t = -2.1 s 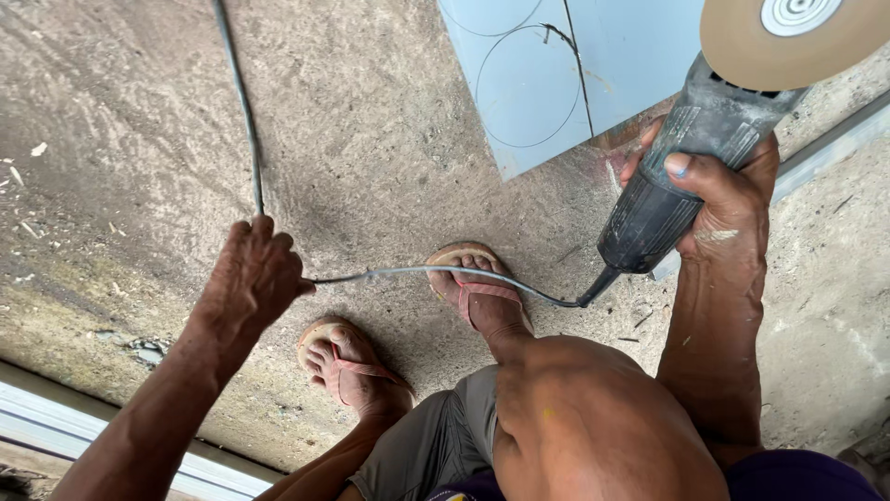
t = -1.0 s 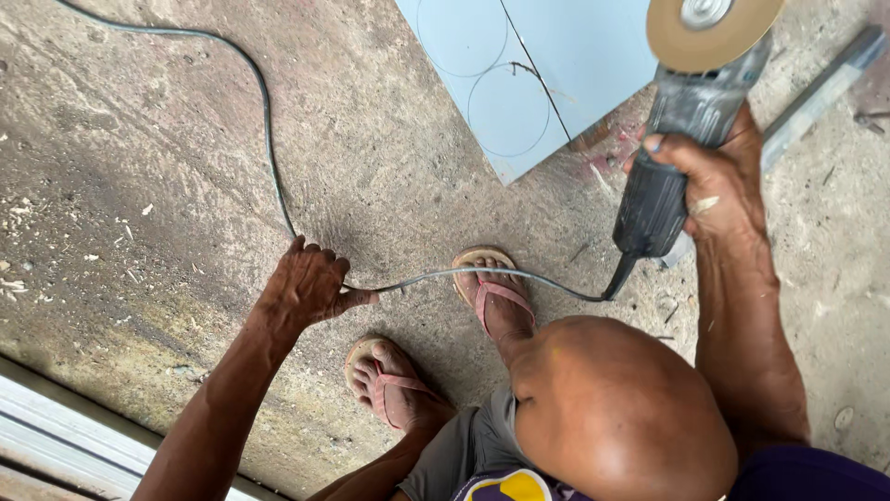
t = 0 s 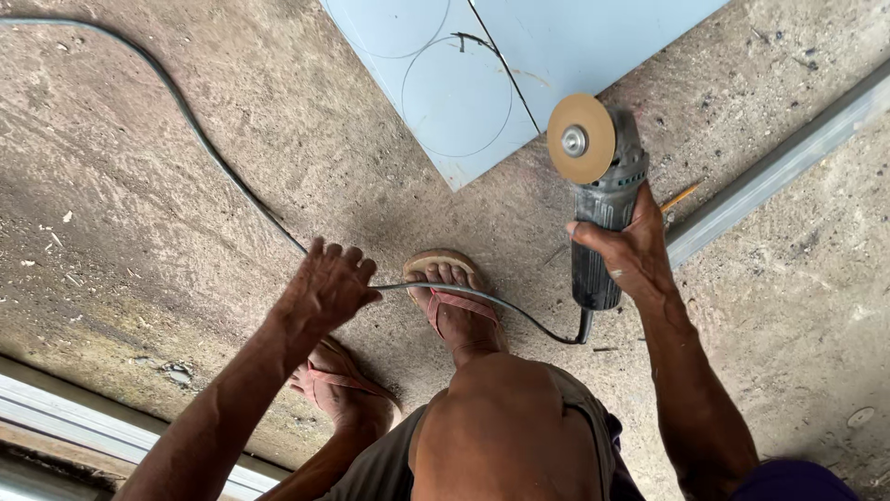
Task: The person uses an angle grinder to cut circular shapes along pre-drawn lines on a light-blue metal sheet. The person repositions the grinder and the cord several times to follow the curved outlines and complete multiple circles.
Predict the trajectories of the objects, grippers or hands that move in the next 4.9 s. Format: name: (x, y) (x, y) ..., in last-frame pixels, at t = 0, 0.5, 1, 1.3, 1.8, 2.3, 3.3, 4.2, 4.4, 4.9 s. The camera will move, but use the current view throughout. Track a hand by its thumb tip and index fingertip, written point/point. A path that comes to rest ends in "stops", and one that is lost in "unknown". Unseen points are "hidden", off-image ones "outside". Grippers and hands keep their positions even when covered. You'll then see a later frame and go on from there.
angle grinder: (606, 199) (612, 164) (609, 110) (599, 142) (598, 324) (515, 250) (489, 248) stops
grey power cord: (306, 253) (182, 121) stops
left hand: (378, 300)/(362, 276) (365, 208)/(342, 174) (439, 271)/(438, 231) (358, 280)/(375, 242) (307, 373)/(352, 307) (356, 283)/(367, 239) (441, 328)/(455, 250) (448, 324)/(456, 252) stops
right hand: (573, 226)/(598, 170) (580, 193)/(606, 135) (566, 134)/(618, 74) (564, 124)/(617, 72) (580, 310)/(687, 236) (477, 256)/(537, 211) (456, 254)/(508, 234) stops

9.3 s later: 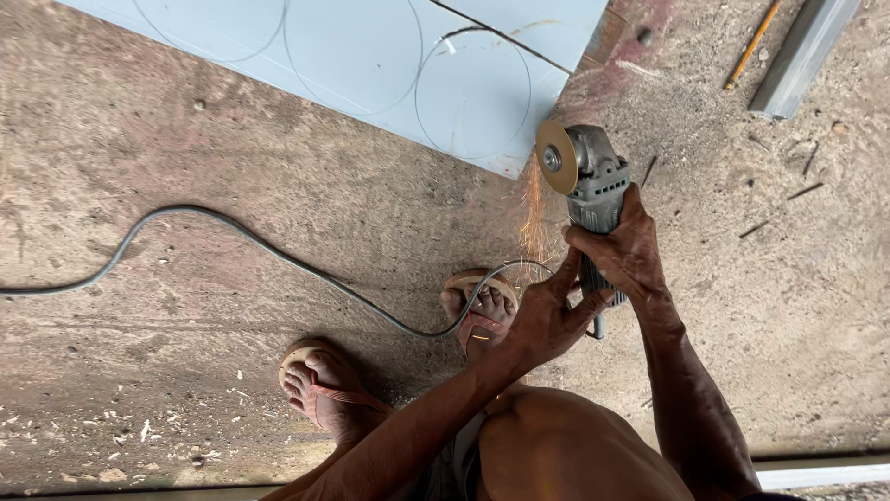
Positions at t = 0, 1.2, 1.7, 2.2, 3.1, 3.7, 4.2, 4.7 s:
angle grinder: (595, 212) (595, 212) (597, 211) (596, 208) (660, 173) outside hidden hidden
grey power cord: (299, 263) (299, 263) (299, 263) (299, 263) (299, 263) (299, 263) (299, 263) (259, 173)
left hand: (610, 296)/(572, 235) (610, 295)/(574, 233) (609, 294)/(576, 237) (609, 293)/(573, 234) (541, 293)/(541, 246) (455, 299)/(484, 179) (463, 271)/(482, 217) (264, 190)/(236, 185)
right hand: (571, 232)/(605, 191) (571, 233)/(606, 189) (571, 233)/(604, 188) (570, 230)/(603, 182) (625, 201)/(645, 155) outside (848, 54)/outside unknown

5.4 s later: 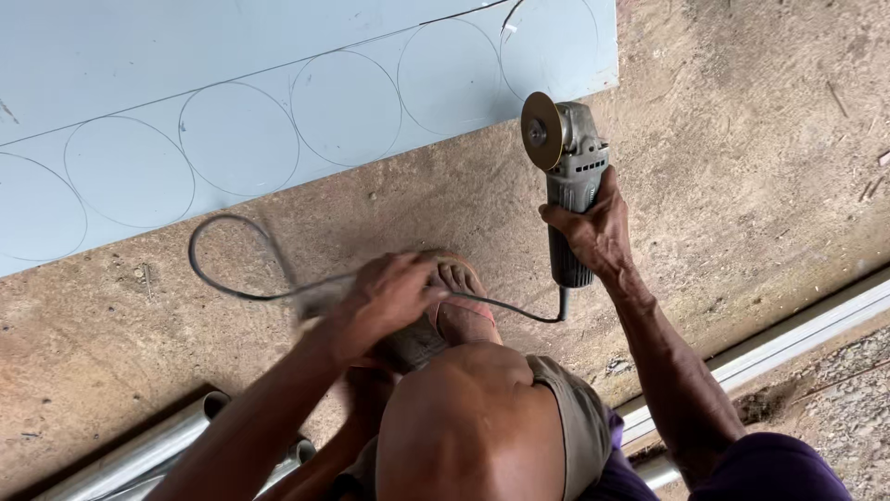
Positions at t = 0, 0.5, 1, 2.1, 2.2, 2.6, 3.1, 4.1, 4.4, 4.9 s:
grey power cord: (313, 287) (302, 267) stops
left hand: (448, 294)/(439, 261) (557, 257)/(545, 214) (563, 251)/(551, 217) (559, 251)/(548, 217) (559, 252)/(548, 218) (558, 252)/(545, 222) (563, 252)/(550, 222) stops

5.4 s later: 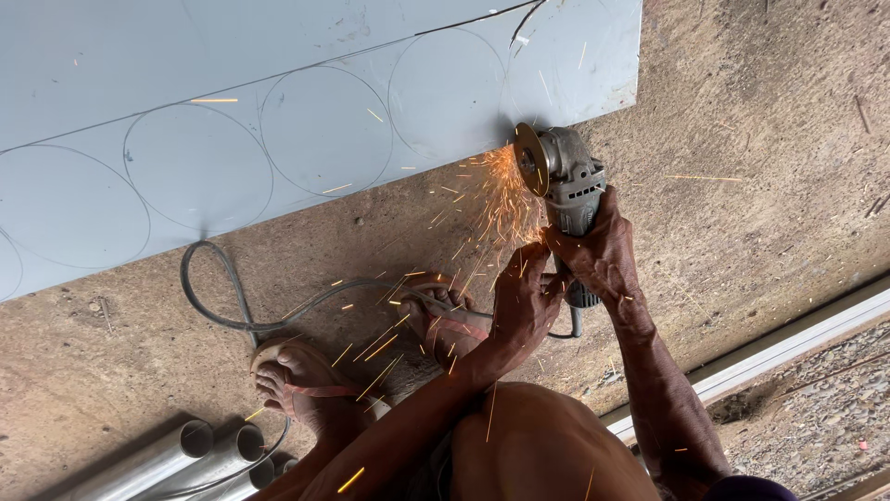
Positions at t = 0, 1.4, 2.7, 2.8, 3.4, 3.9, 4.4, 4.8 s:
angle grinder: (573, 210) (572, 204) (575, 190) (575, 191) (577, 188) stops
left hand: (563, 273)/(558, 243) (566, 268)/(560, 245) (573, 257)/(564, 230) (575, 258)/(564, 229) (575, 257)/(567, 228) (574, 254)/(565, 229) (573, 256)/(563, 229) (578, 252)/(570, 225)
right hand: (545, 232)/(578, 196) (545, 226)/(578, 190) (548, 215)/(580, 170) (547, 214)/(581, 170) (548, 213)/(584, 174) (549, 211)/(583, 172) (548, 212)/(580, 172) (550, 205)/(582, 164)

